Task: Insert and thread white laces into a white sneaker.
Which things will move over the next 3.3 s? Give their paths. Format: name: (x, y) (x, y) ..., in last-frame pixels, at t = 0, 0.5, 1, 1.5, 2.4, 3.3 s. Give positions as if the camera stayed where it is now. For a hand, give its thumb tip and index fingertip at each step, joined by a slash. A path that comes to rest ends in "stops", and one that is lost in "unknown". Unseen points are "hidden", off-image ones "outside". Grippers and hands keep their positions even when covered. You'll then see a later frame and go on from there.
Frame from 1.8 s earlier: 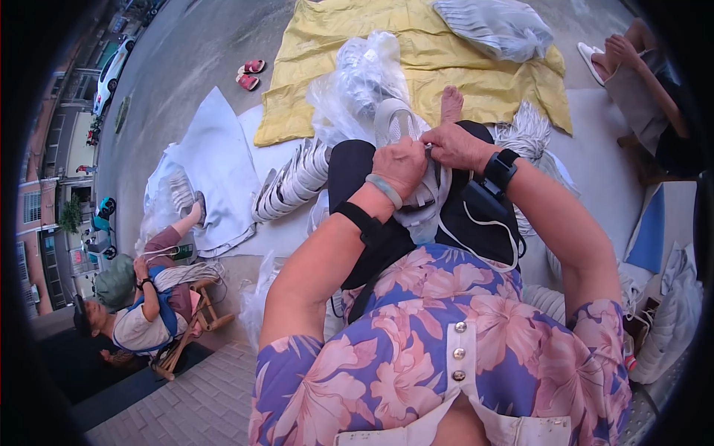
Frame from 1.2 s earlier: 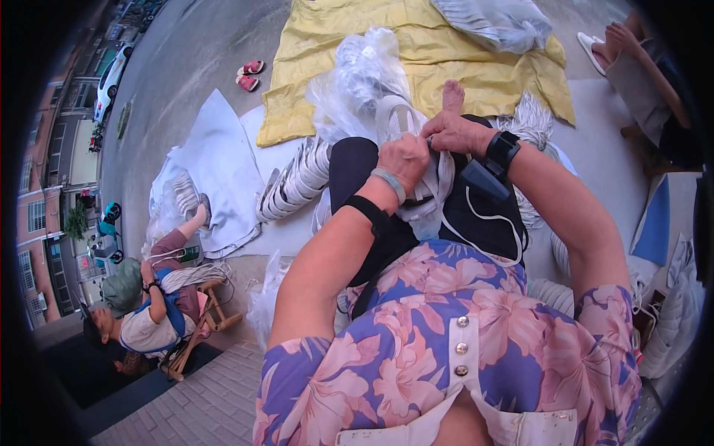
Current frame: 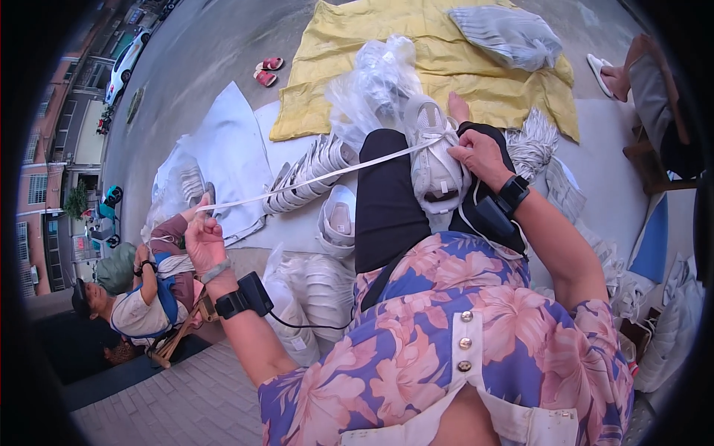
white shoelace: (357, 167) (375, 165) (444, 162) (445, 167) (444, 157) (513, 210)
left hand: (196, 221)/(201, 222) (194, 166)/(209, 176) (433, 141)/(429, 128) (443, 156)/(435, 123) (443, 162)/(431, 127) (473, 228)/(471, 226)
right hand: (457, 152)/(463, 148) (478, 157)/(474, 157) (450, 136)/(443, 137) (450, 141)/(442, 144) (449, 136)/(441, 136) unknown

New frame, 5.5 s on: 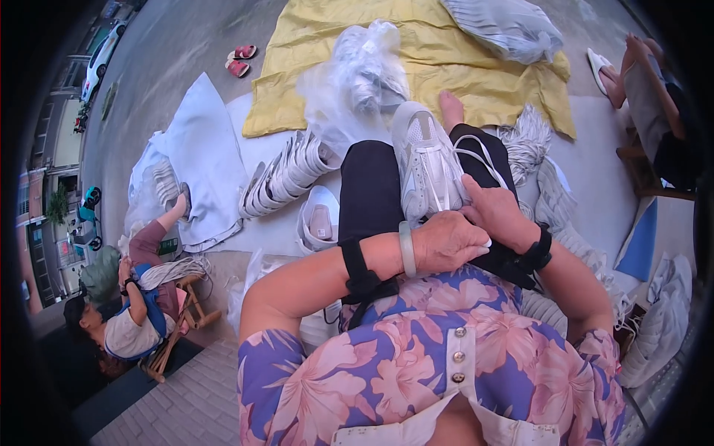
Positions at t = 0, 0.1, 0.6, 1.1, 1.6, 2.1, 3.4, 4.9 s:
white shoelace: (452, 184) (467, 184) (474, 225) (481, 229) (481, 244) (462, 233) (425, 162) (425, 159)
left hand: (482, 254)/(471, 250) (494, 252)/(479, 249) (513, 319)/(514, 310) (516, 340)/(527, 327) (516, 358)/(528, 345) (429, 301)/(437, 292) (395, 170)/(389, 174) (148, 285)/(148, 284)
right hand: (466, 212)/(467, 182) (484, 199)/(481, 175) (462, 206)/(461, 203) (457, 225)/(444, 186) (443, 201)/(441, 183) (494, 206)/(494, 204) (455, 164)/(459, 168) (682, 245)/(685, 239)

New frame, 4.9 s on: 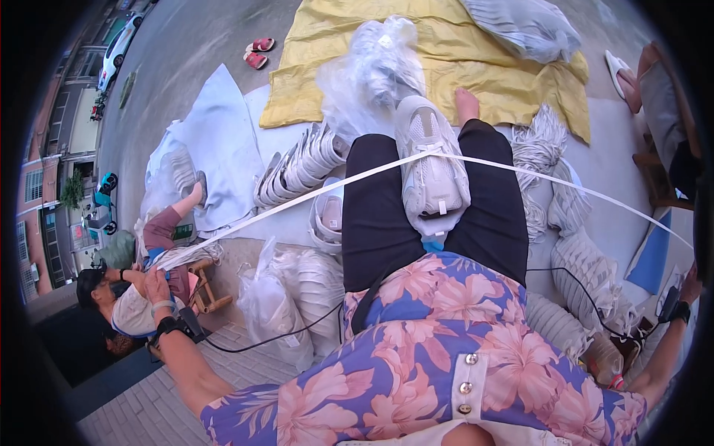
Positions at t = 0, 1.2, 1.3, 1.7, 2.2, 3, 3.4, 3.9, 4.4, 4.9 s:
white shoelace: (430, 153) (424, 155) (426, 150) (430, 149) (417, 152) (430, 150) (413, 146) stops
left hand: (158, 268)/(158, 268) (437, 172)/(441, 175) (439, 169)/(443, 162) (436, 167)/(442, 156) (393, 153)/(396, 159) (410, 161)/(410, 167) (410, 156)/(407, 162) (410, 151)/(403, 151) (425, 174)/(407, 159) (408, 173)/(407, 165)
right hand: (691, 258)/(695, 252) (457, 140)/(455, 139) (456, 140)/(454, 138) (454, 141)/(451, 138) (453, 145)/(450, 134) (458, 161)/(468, 150) (439, 168)/(427, 152) (435, 161)/(428, 137) (445, 160)/(438, 147) (421, 166)/(424, 164)

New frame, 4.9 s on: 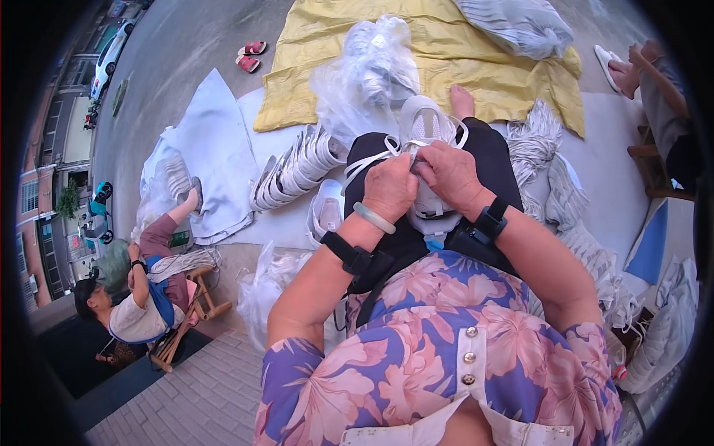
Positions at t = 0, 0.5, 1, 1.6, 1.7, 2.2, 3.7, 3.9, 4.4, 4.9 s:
white shoelace: (413, 145) (427, 153) (466, 166) (436, 150) stops
left hand: (409, 171)/(408, 163) (410, 168)/(415, 150) (418, 170)/(415, 153) (404, 132)/(399, 115) (411, 148)/(408, 135) (415, 142)/(416, 147) (434, 163)/(434, 155) (437, 162)/(434, 155) stops
right hand: (422, 164)/(424, 162) (452, 178)/(456, 175) (574, 246)/(579, 243) (470, 186)/(467, 164) (466, 183)/(466, 167) (489, 183)/(491, 181) (452, 173)/(456, 158) (452, 169)/(456, 155) (450, 165)/(452, 154) (449, 162)/(451, 157)

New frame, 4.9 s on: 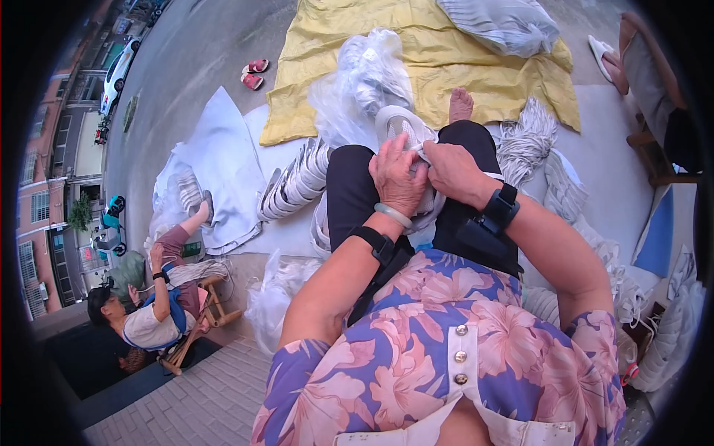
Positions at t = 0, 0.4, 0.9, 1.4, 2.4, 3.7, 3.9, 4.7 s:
white shoelace: (421, 151) (426, 156) (430, 154) (422, 160) (425, 161) (416, 157) (417, 159) (415, 170)
left hand: (423, 166)/(417, 158) (424, 166)/(418, 159) (423, 159)/(420, 157) (297, 222)/(296, 220) (415, 170)/(410, 158) (411, 182)/(407, 183) (408, 185)/(405, 186) (404, 192)/(402, 191)
right hand: (429, 163)/(432, 158) (436, 164)/(435, 163) (441, 170)/(436, 165) (444, 174)/(445, 163) (432, 197)/(429, 180) (428, 137)/(432, 144) (421, 139)/(427, 144) (423, 90)/(417, 98)

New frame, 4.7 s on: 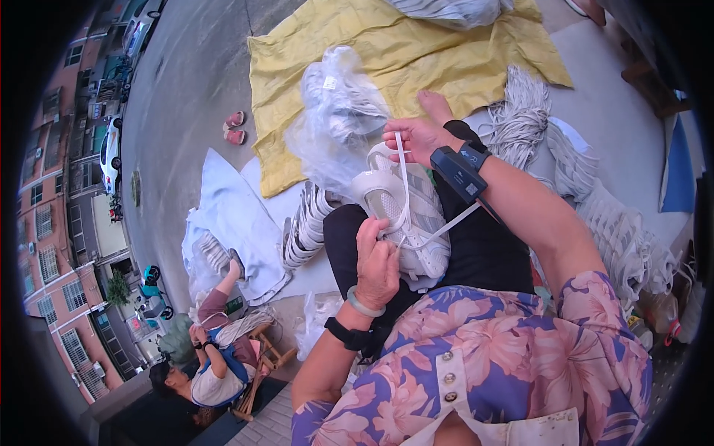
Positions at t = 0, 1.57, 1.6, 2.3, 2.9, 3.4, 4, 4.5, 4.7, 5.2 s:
white shoelace: (406, 206) (431, 184) (433, 184) (409, 216) (406, 214) (406, 207) (410, 206) stops
left hand: (394, 249)/(391, 249) (398, 238)/(394, 236) (398, 237)/(394, 235) (355, 276)/(351, 276) (395, 277)/(377, 250) (408, 256)/(398, 226) (404, 232)/(398, 210) (396, 227)/(388, 211) (392, 226)/(385, 212) (397, 216)/(389, 219)
right hand: (386, 123)/(384, 132) (500, 61)/(490, 51) (511, 76)/(503, 67) (433, 255)/(434, 232) (432, 246)/(436, 223) (428, 224)/(430, 204) (420, 168)/(415, 155) (445, 207)/(450, 208) (439, 208)/(443, 201) (440, 198)/(444, 203)

